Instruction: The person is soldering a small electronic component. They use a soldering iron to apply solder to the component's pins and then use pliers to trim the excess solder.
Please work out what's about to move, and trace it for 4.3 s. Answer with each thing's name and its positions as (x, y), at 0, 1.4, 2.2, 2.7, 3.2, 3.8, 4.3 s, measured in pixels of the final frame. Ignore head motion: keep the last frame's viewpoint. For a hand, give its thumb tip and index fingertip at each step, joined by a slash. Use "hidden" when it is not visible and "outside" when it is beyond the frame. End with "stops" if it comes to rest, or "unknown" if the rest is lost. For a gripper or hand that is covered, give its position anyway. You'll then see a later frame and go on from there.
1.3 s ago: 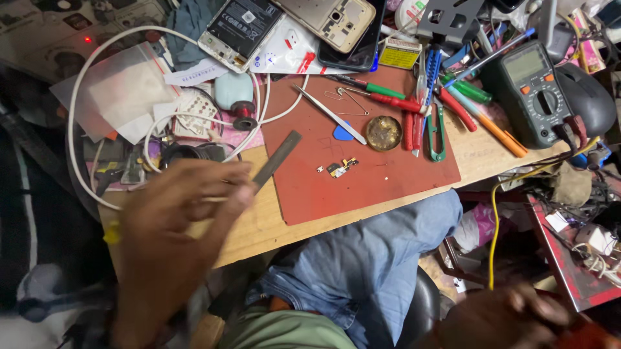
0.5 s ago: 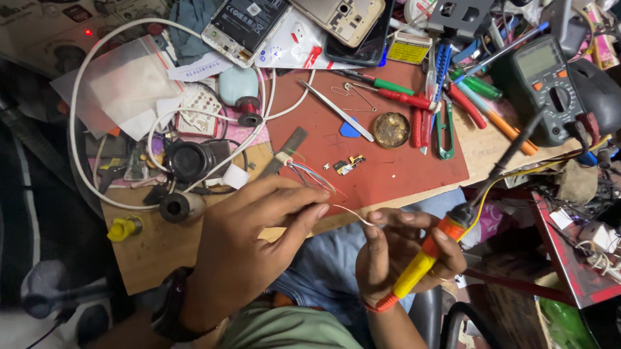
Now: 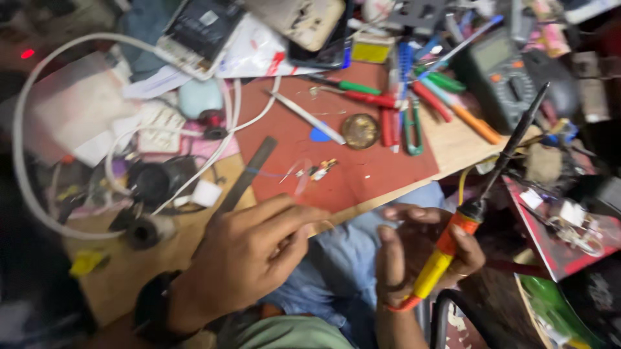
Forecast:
thin piece of solder wire: (330, 224) (316, 195) (333, 203) (335, 207) (334, 210) (331, 207) (318, 191)
green thread snips: (411, 126) (412, 117) (445, 147) (352, 251) (352, 237) (438, 193) (437, 111)
left hand: (308, 230)/(315, 217) (290, 205)/(293, 188) (313, 215)/(315, 194) (314, 223)/(315, 198) (315, 227)/(318, 202) (312, 221)/(315, 199) (300, 204)/(304, 181)
right hand: (413, 241)/(470, 231) (414, 148)/(438, 126) (457, 177)/(469, 162) (381, 258)/(342, 273) (374, 244)/(341, 263) (442, 205)/(424, 205) (372, 188)/(376, 159)

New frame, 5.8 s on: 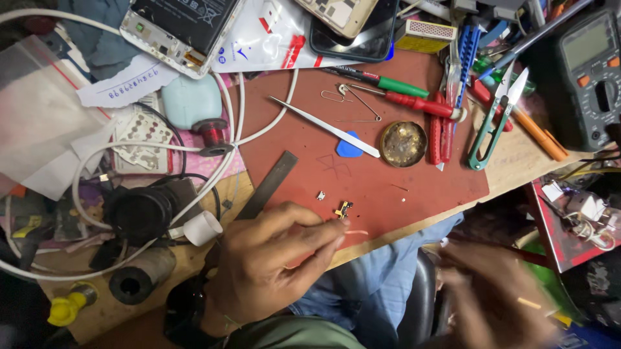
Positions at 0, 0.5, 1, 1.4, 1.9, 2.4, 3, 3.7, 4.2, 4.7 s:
orange and yellow soldering iron: hidden hidden hidden hidden hidden hidden (533, 267) (525, 245) (521, 245) (517, 253)
thin piece of solder wire: (355, 232) (353, 232) (347, 212) (349, 211) (349, 208) stops
left hand: (336, 240)/(343, 222) (341, 245)/(343, 223) (334, 226)/(336, 209) (333, 224)/(337, 206) stops
right hand: (449, 264)/(461, 242) (366, 239)/(372, 229) (390, 229)/(395, 220) (539, 227)/(552, 227) (559, 247)/(575, 251) (555, 258)/(573, 266) (562, 241)/(582, 251) (554, 221)/(540, 223) (578, 258)/(544, 241) (573, 263)/(546, 251)

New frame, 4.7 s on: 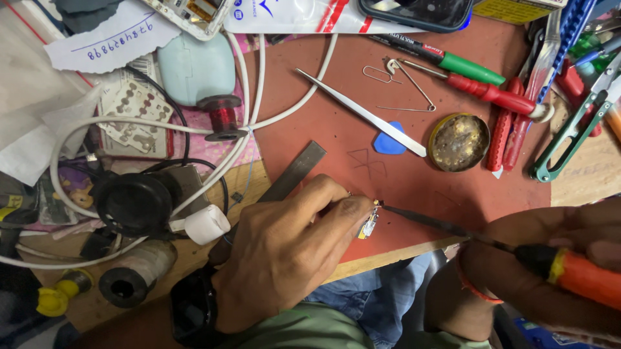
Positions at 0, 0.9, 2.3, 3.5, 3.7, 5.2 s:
orange and yellow soldering iron: (548, 263) (575, 265) (528, 272) (585, 292) (569, 292) (535, 280)
left hand: (357, 222)/(365, 202) (359, 217)/(367, 199) (353, 217)/(363, 199) (363, 223)/(360, 213) (363, 225)/(359, 213) (358, 227)/(352, 212)
right hand: (615, 283)/(584, 265) (604, 270)/(585, 266) (563, 264)/(583, 276) (603, 300)/(593, 302) (607, 299)/(608, 299) (601, 291)/(588, 293)

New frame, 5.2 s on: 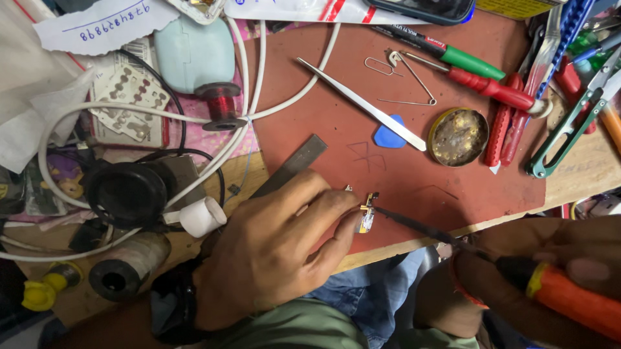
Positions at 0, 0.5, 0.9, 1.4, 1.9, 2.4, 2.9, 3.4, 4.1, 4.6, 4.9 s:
orange and yellow soldering iron: (526, 276) (587, 300) (555, 293) (542, 286) (528, 280) (528, 269) (588, 291) (543, 278) (539, 277) (535, 279) (533, 279)
left hand: (355, 221)/(350, 206) (352, 218)/(347, 208) (354, 222)/(345, 215) (354, 221)/(344, 218) (354, 221)/(344, 216) stops
right hand: (589, 287)/(576, 289) (607, 310)/(591, 304) (601, 317)/(583, 303) (562, 284)/(562, 287) (586, 290)/(596, 286) (584, 290)/(605, 275) (602, 303)/outside (600, 304)/outside (581, 266)/(530, 252) outside (594, 315)/outside

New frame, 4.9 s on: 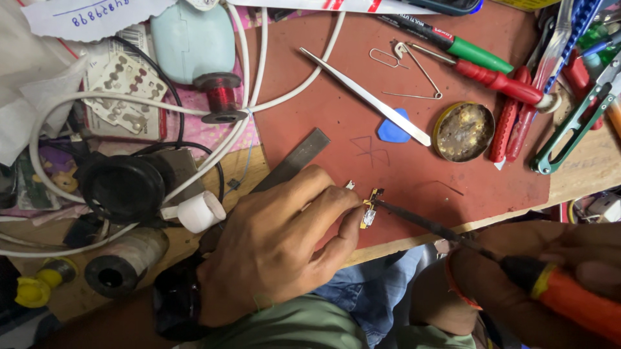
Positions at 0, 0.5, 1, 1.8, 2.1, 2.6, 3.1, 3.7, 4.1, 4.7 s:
orange and yellow soldering iron: (532, 275) (592, 306) (582, 312) (563, 301) (563, 309) (574, 312) (575, 316) (545, 310) (537, 307) (531, 297)
thin piece of solder wire: (370, 202) (377, 216) (380, 217) (382, 206) (375, 213) (381, 214) (376, 216) (374, 210) stops
left hand: (356, 218)/(349, 208) (360, 225)/(356, 213) (361, 223)/(358, 212) (363, 217)/(356, 207) (361, 224)/(350, 224) (355, 233)/(360, 217) (347, 232)/(358, 213) (351, 227)/(357, 206) (349, 223)/(353, 206) (341, 226)/(355, 208)
right hand: (592, 311)/outside (610, 336)/outside (601, 344)/(599, 314) outside/(584, 325) (597, 337)/(572, 315) (602, 341)/(577, 315) outside/(575, 319) (590, 331)/(571, 315) (552, 286)/(558, 292) (594, 313)/(595, 317)

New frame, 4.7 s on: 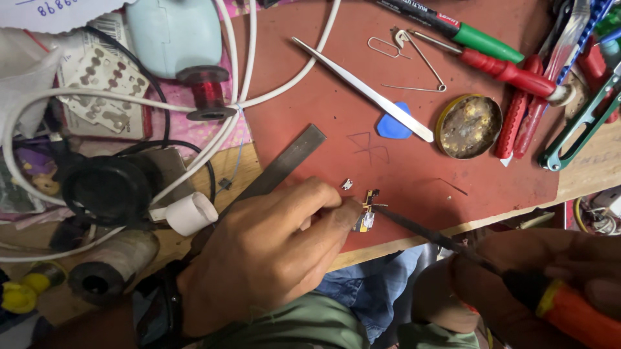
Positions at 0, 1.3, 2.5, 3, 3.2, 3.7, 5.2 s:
orange and yellow soldering iron: (534, 292) (553, 294) (534, 285) (532, 278) (595, 289) (572, 285) (535, 270)
left hand: (339, 225)/(354, 207) (352, 222)/(350, 214) (346, 218)/(339, 219) (347, 218)/(343, 214) (353, 214)/(346, 206) (352, 207)/(347, 200) (352, 214)/(344, 205)
right hand: (598, 308)/(599, 312) (595, 322)/(598, 310) (597, 310)/(585, 303) (604, 315)/(585, 303) (614, 319)/(592, 304) (616, 317)/(588, 299) (615, 318)/(612, 300)

